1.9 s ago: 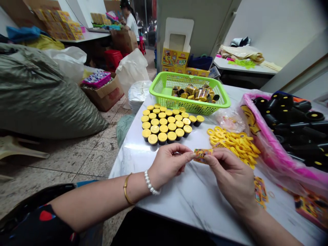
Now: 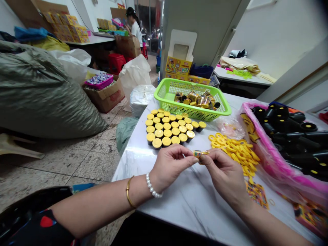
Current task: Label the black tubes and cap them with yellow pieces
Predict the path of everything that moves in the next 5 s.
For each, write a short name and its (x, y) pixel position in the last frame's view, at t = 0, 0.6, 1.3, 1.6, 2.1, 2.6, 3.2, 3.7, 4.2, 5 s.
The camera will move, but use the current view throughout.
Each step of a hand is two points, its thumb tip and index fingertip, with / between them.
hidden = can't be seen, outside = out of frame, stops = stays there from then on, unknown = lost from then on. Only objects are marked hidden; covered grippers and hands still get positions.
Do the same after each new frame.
yellow printed label sleeve: (200, 155) (205, 166) (205, 162) (199, 160) (209, 164) (212, 164) (203, 165) (203, 160) (202, 161) (205, 163)
black tube with yellow cap: (201, 126) (213, 133) (224, 156) (215, 169) hidden hidden hidden (223, 165) (218, 164) (219, 173)
left hand: (201, 158)/(194, 158) (205, 167)/(196, 171) (203, 159)/(197, 163) (200, 157)/(197, 154) (210, 165)/(195, 159) (214, 170)/(203, 161) (209, 167)/(203, 170) (206, 159)/(200, 165) (204, 158)/(202, 162) (213, 172)/(203, 155)
right hand: (203, 156)/(203, 164) (210, 134)/(213, 126) (227, 156)/(223, 152) (213, 171)/(211, 162) (217, 166)/(213, 169) (216, 169)/(218, 175) (211, 171)/(209, 164) (228, 166)/(224, 154) (220, 167)/(221, 158) (217, 186)/(227, 174)

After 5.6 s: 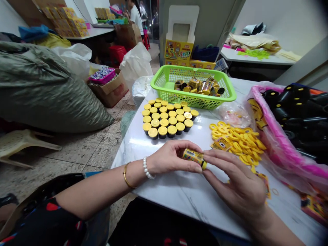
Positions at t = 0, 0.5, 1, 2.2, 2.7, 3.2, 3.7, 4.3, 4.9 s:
yellow printed label sleeve: (193, 156) (195, 155) (191, 154) (189, 152) (189, 146) (191, 151) (191, 151) (216, 114) hidden
black tube with yellow cap: (195, 158) (197, 156) (194, 155) (191, 153) (191, 148) (192, 152) (192, 152) (217, 114) hidden
left hand: (204, 173)/(203, 155) (202, 160)/(199, 151) (203, 162)/(199, 150) (198, 161)/(198, 153) (197, 152)/(192, 152) (198, 161)/(198, 149) (200, 157)/(196, 148) (200, 156)/(197, 146) (204, 167)/(201, 156)
right hand: (208, 171)/(206, 159) (205, 164)/(205, 151) (202, 166)/(203, 149) (199, 160)/(199, 154) (201, 159)/(201, 147) (199, 162)/(201, 153) (198, 160)/(200, 151) (216, 119)/(217, 115) (186, 81)/(189, 78)

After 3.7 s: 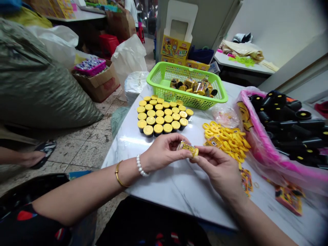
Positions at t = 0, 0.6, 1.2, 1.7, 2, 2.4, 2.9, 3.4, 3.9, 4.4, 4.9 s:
yellow printed label sleeve: (187, 149) (212, 114) hidden hidden hidden hidden hidden hidden hidden hidden hidden
black tube with yellow cap: (189, 150) (214, 114) hidden hidden hidden hidden hidden hidden hidden hidden hidden
yellow printed label sleeve: hidden hidden hidden hidden (232, 175) (234, 170) (218, 162) (194, 146) (201, 149) stops
left hand: (197, 155)/(192, 147) (197, 154)/(192, 144) (200, 164)/(196, 154) (196, 154)/(192, 154) (198, 172)/(195, 166) (207, 164)/(198, 163) (204, 160)/(198, 162) (198, 151)/(193, 149) (198, 149)/(188, 145) (199, 149)/(194, 149) (199, 151)/(192, 149)
right hand: (194, 158)/(195, 149) (212, 119)/(213, 115) (183, 80)/(186, 77) (241, 114)/(238, 109) (234, 184)/(229, 180) (244, 176)/(238, 175) (225, 164)/(222, 162) (199, 145)/(199, 137) (202, 146)/(204, 157) (200, 149)/(197, 158) (199, 149)/(198, 153)

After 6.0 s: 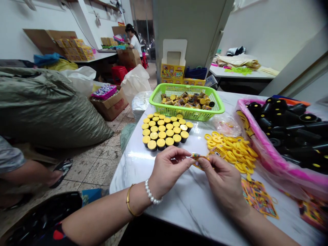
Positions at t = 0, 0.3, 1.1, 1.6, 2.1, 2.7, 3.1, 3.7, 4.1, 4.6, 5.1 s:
yellow printed label sleeve: (199, 159) (197, 161) (192, 161) (190, 156) (189, 155) (190, 157) (192, 156) (192, 158) (197, 156) (193, 164) (192, 165)
black tube with yellow cap: (184, 136) (184, 136) (205, 138) (214, 151) (201, 157) (206, 159) (207, 157) (204, 158) (212, 157) (206, 164) (206, 166)
left hand: (196, 159)/(192, 157) (198, 164)/(195, 162) (190, 157)/(190, 161) (186, 152)/(186, 153) (187, 151)/(187, 153) (187, 155)/(183, 155) (190, 156)/(186, 156) (191, 159)/(191, 158) (193, 156)/(187, 153) (204, 170)/(202, 167) (202, 172)/(200, 159)
right hand: (200, 161)/(200, 169) (198, 163)/(199, 172) (205, 138)/(204, 132) (218, 150)/(212, 145) (205, 157)/(205, 153) (215, 153)/(206, 148) (209, 155)/(209, 154) (212, 157)/(210, 154) (212, 161)/(214, 153) (211, 168)/(209, 155) (209, 168)/(206, 158)

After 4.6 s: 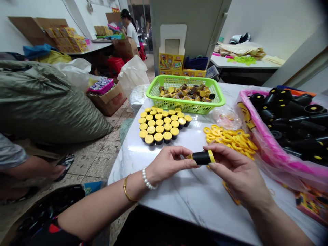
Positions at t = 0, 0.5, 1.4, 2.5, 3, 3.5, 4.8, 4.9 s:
yellow printed label sleeve: (190, 158) (189, 159) (189, 158) (193, 159) (188, 161) (192, 165) hidden hidden
black tube with yellow cap: (203, 158) (203, 160) (192, 159) (195, 160) (191, 162) (194, 166) hidden hidden
left hand: (201, 164)/(199, 161) (199, 166)/(197, 153) (200, 170)/(198, 153) (197, 168)/(198, 157) (194, 157)/(194, 157) (194, 156)/(193, 158) (199, 160)/(196, 159) (196, 158)/(191, 157)
right hand: (208, 162)/(206, 148) (206, 162)/(204, 151) (201, 167)/(197, 156) (201, 161)/(197, 164) (197, 170)/(190, 157) (199, 167)/(199, 160) (204, 162)/(199, 153) (196, 157)/(195, 144)

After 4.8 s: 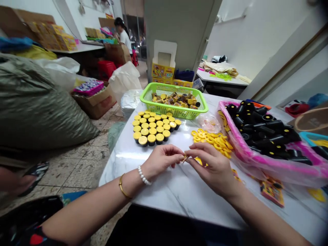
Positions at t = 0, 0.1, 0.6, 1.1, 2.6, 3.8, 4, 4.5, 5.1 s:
yellow printed label sleeve: (185, 159) (185, 160) (188, 155) (188, 153) (181, 154) (184, 152) (184, 150) (185, 152) (180, 151)
left hand: (188, 157)/(185, 157) (185, 155)/(181, 156) (185, 155)/(179, 158) (183, 151)/(182, 156) (175, 151)/(173, 153) (179, 153)/(178, 154) (178, 152)/(176, 150) (180, 153)/(179, 151) (179, 149)/(180, 151)
right hand: (192, 159)/(188, 152) (186, 155)/(185, 144) (187, 154)/(188, 147) (188, 153)/(188, 155) (179, 156)/(182, 155) (183, 151)/(184, 153) (183, 151)/(185, 151) (183, 151)/(186, 152) (183, 129)/(183, 123)

